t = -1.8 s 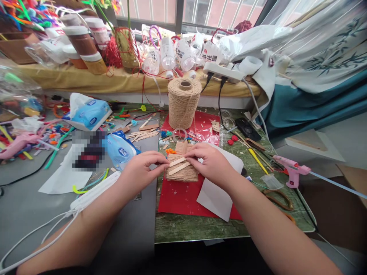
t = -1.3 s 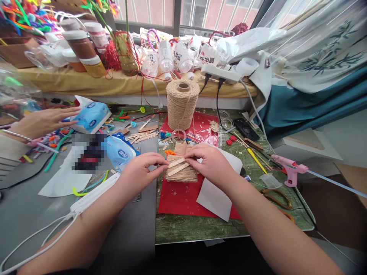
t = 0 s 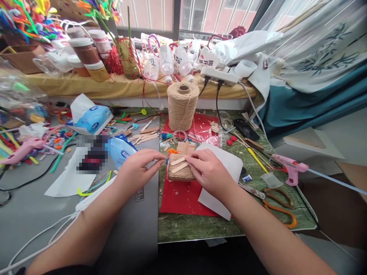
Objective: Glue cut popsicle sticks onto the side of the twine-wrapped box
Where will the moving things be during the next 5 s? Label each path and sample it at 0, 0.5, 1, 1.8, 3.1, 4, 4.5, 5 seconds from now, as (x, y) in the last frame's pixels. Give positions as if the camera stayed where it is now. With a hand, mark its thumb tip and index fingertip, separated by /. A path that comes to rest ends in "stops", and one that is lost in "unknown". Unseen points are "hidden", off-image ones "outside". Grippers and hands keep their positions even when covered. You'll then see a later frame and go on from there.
left hand: (164, 164)/(168, 161) (173, 177)/(177, 171) (166, 173)/(171, 163) (168, 169)/(173, 166) (168, 167)/(171, 166) (165, 172)/(175, 168) (164, 167)/(165, 164) outside
right hand: (190, 165)/(182, 161) (191, 166)/(181, 159) (201, 181)/(196, 167) (187, 159)/(183, 162) (187, 162)/(181, 160) (188, 168)/(179, 161) (197, 183)/(188, 175) outside

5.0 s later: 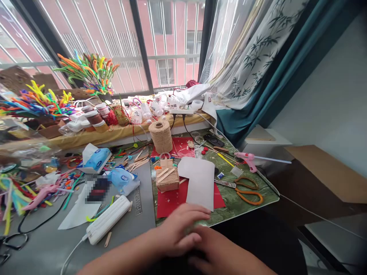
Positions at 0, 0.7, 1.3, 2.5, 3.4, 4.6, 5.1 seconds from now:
left hand: (195, 238)/(206, 222) (218, 251)/(224, 219) (220, 240)/(232, 214) (165, 195)/(168, 188) (162, 200)/(163, 197) (185, 234)/(179, 252) (186, 211)/(189, 223)
right hand: (192, 254)/(184, 250) (199, 217)/(190, 217) (219, 194)/(203, 182) (231, 189)/(231, 197) (169, 246)/(170, 252) (244, 192)/(239, 206) (183, 261)/(169, 248)

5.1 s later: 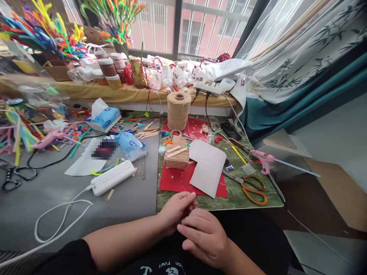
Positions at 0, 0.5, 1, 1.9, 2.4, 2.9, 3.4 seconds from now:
left hand: (194, 191)/(193, 202) (172, 166)/(160, 170) (131, 139)/(137, 140) (168, 153)/(169, 157) (124, 130)/(127, 137) (206, 203)/(208, 178) (224, 238)/(239, 213)
right hand: (186, 235)/(177, 221) (197, 205)/(191, 204) (193, 206)/(187, 205) (192, 205)/(187, 205) (194, 205)/(189, 207) (225, 196)/(202, 175) (208, 189)/(194, 193)

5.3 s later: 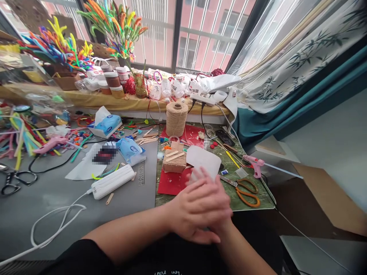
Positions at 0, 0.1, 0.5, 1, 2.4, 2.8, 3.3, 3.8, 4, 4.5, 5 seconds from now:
twine-wrapped decorated box: (174, 160) (174, 160) (174, 160) (174, 159) (181, 174) (174, 169) (167, 150) (164, 147) stops
cut popsicle stick: hidden hidden hidden hidden hidden hidden (179, 167) (179, 167) (179, 167) (178, 166) (185, 186)
left hand: (210, 236)/(223, 200) (212, 221)/(223, 192) (174, 158)/(178, 151) (170, 156)/(170, 153) (175, 179)/(171, 158) (171, 175)/(162, 151) (169, 158)/(152, 138) unknown

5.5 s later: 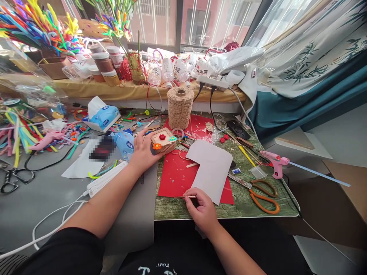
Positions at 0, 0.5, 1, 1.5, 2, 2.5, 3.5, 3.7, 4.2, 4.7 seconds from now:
twine-wrapped decorated box: (163, 142) (163, 143) (173, 159) (179, 165) (180, 163) (171, 152) (174, 156) (174, 156) (172, 156) (170, 156)
cut popsicle stick: (188, 196) (190, 198) hidden hidden hidden (192, 162) (177, 162) stops
left hand: (164, 153)/(156, 132) (162, 148)/(147, 127) (166, 159)/(161, 141) (171, 168)/(166, 144) (169, 161)/(168, 145) (168, 158)/(160, 144) (173, 165)/(159, 145) stops
right hand: (187, 198)/(185, 197) (190, 199)/(187, 197) (192, 174)/(194, 169) (188, 163)/(195, 158) (193, 162)/(197, 159) (197, 163)/(192, 162) (186, 155)/(189, 155) (186, 155)/(190, 155) (184, 157)/(188, 157) (179, 159)/(185, 157)

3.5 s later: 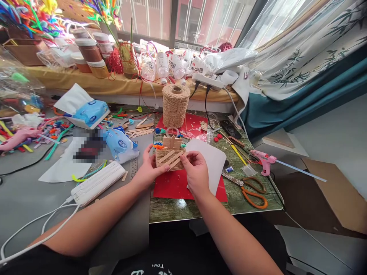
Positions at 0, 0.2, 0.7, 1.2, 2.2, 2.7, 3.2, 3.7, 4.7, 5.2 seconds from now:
twine-wrapped decorated box: (170, 157) (170, 156) (168, 156) (166, 156) (167, 157) (167, 157) (167, 157) (168, 159) (156, 143) (157, 144)
cut popsicle stick: (175, 163) (175, 161) (175, 162) (174, 162) (184, 161) (188, 161) (182, 163) (175, 164) (190, 163) (176, 198)
left hand: (169, 165)/(154, 145) (170, 167)/(154, 143) (169, 166)/(155, 143) (169, 167)/(155, 143) (168, 166)/(153, 142) (168, 167)/(156, 142) (167, 168)/(156, 141) (169, 168)/(156, 142) (156, 150)/(142, 135) unknown
right hand: (183, 155)/(186, 155) (184, 156)/(187, 155) (182, 157)/(185, 157) (176, 160)/(182, 157) (198, 150)/(197, 149) (195, 159)/(194, 155) (197, 153)/(196, 153) (184, 160)/(186, 160) (191, 163)/(194, 164) (176, 194)/(178, 193)

